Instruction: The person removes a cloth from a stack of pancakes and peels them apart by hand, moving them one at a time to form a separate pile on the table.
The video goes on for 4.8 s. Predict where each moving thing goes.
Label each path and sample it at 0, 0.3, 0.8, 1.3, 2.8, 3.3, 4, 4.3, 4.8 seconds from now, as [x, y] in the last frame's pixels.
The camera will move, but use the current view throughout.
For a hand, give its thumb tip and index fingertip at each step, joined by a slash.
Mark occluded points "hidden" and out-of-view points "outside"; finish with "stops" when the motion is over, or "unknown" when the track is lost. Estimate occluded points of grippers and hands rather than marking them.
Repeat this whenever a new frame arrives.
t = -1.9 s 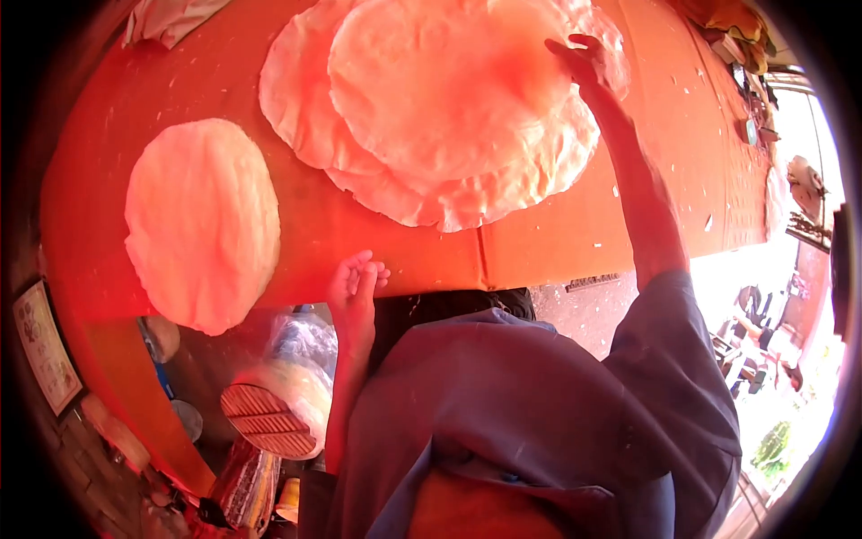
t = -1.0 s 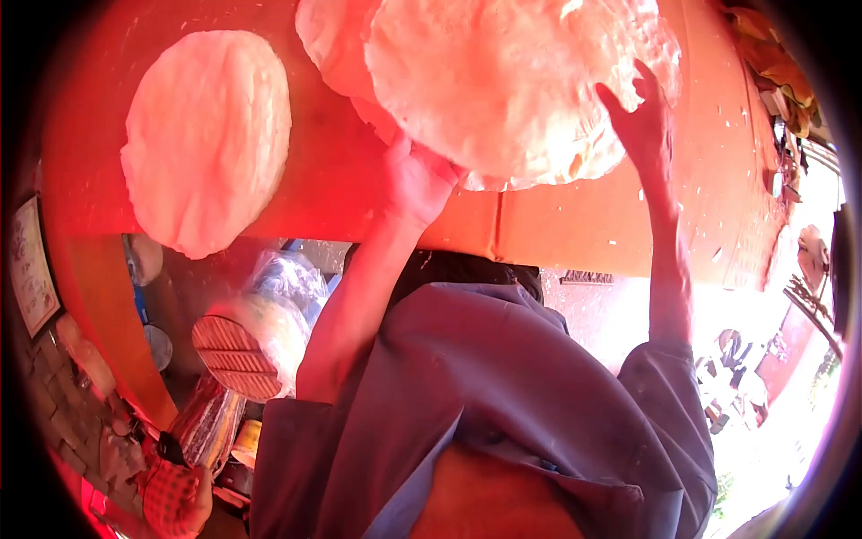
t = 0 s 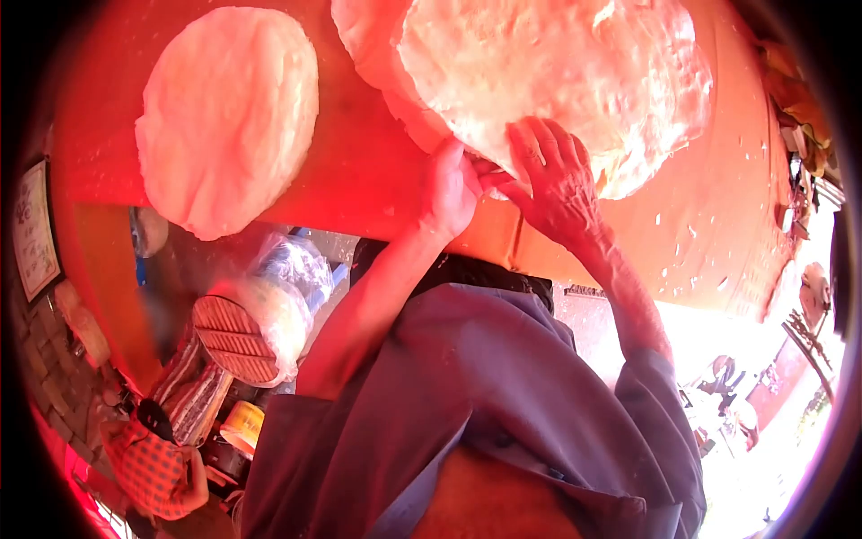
bunch of thin round pancakes: [532, 65] [530, 45] [559, 69] [560, 88] [762, 48] [639, 62] [643, 73] [639, 75] [764, 89]
left hand: [459, 128]/[492, 127] [441, 127]/[467, 128] [485, 153]/[493, 152] [526, 168]/[536, 161] [486, 56]/[504, 68] [474, 72]/[494, 82] [459, 93]/[472, 102] [460, 99]/[470, 105] [488, 125]/[502, 133]
right hand: [517, 170]/[519, 130] [569, 105]/[553, 83] [582, 150]/[568, 133] [564, 166]/[563, 142] unknown

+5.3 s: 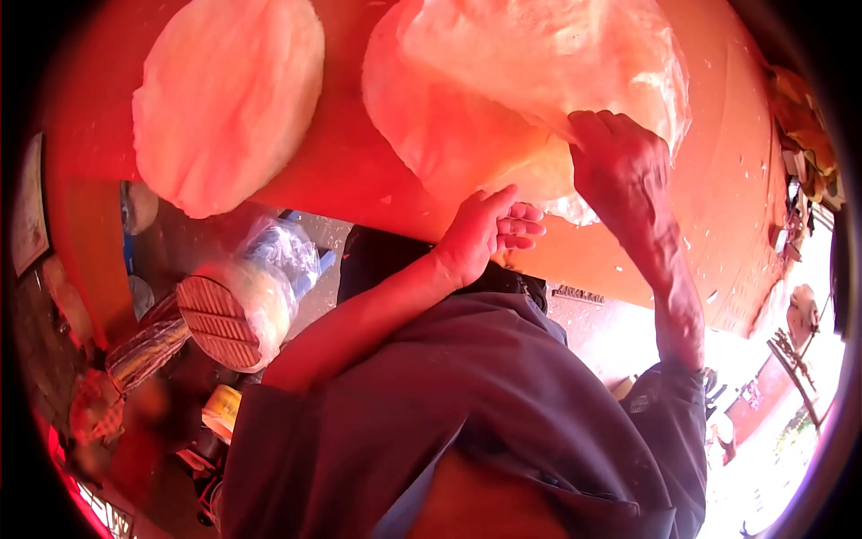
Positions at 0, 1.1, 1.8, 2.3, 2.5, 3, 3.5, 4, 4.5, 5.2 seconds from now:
bunch of thin round pancakes: [539, 47] [557, 119] [588, 56] [637, 34] [561, 48] [520, 54] [539, 31] [572, 85] [547, 168] [547, 190]
thin round pancake: hidden hidden [560, 141] [542, 177] [507, 187] [507, 187] [507, 187] [507, 187] [507, 187] hidden
left hand: [514, 187]/[529, 205] [464, 159]/[477, 159] [509, 160]/[499, 174] [483, 245]/[473, 257] [424, 130]/[415, 117] [433, 92]/[436, 100] [443, 98]/[459, 102] [423, 181]/[415, 169] [431, 182]/[447, 173] [460, 207]/[475, 194]

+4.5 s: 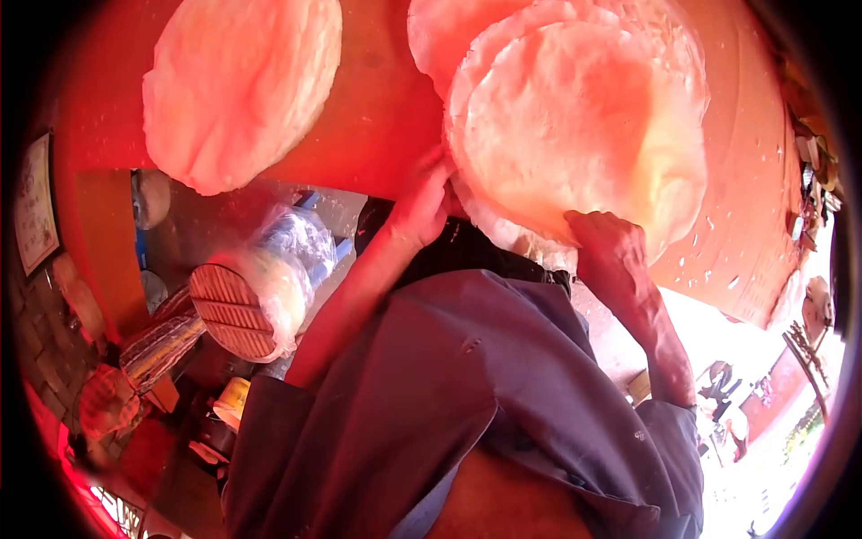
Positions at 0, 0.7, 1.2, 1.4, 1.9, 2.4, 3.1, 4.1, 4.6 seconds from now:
bunch of thin round pancakes: [576, 135] [580, 152] [599, 153] [606, 161] [545, 127] [606, 220] [532, 55] [542, 71] [542, 70]
left hand: [457, 149]/[473, 141] [491, 170]/[505, 158] [539, 220]/[540, 191] [541, 193]/[540, 152] [381, 93]/[398, 86] [383, 101]/[422, 92] [429, 63]/[419, 57] [430, 55]/[389, 34] [425, 47]/[415, 43]
right hand: [588, 240]/[576, 224] [538, 213]/[551, 170] [528, 156]/[540, 138] [610, 150]/[613, 127] [726, 128]/[713, 106] unknown

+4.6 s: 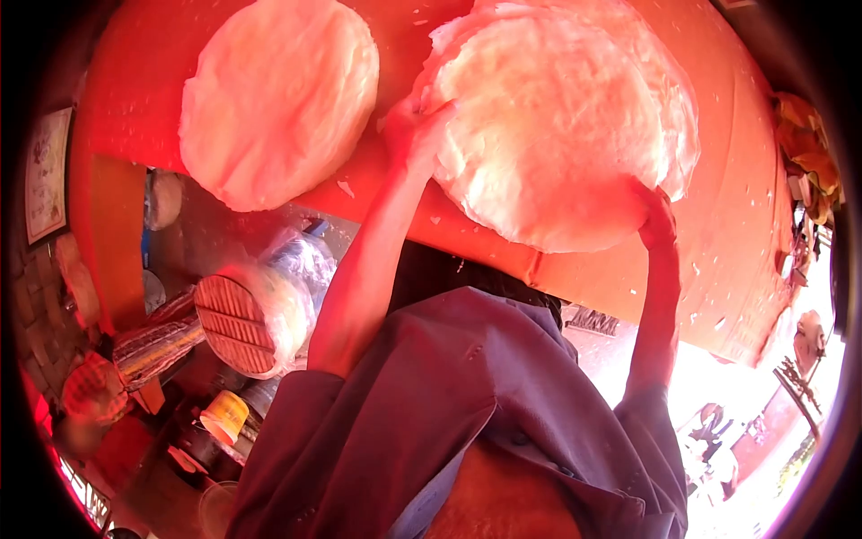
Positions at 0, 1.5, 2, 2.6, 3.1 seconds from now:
bunch of thin round pancakes: [550, 132] [497, 101] [263, 104] [260, 104] [234, 104]
left hand: [452, 105]/[443, 99] [318, 84]/[320, 71] [192, 165]/[190, 158] [188, 156]/[198, 147] [192, 157]/[195, 147]
right hand: [637, 181]/[630, 179] [714, 54]/[700, 26] [338, 58]/[343, 59] [333, 35]/[364, 15] [203, 53]/[196, 35]

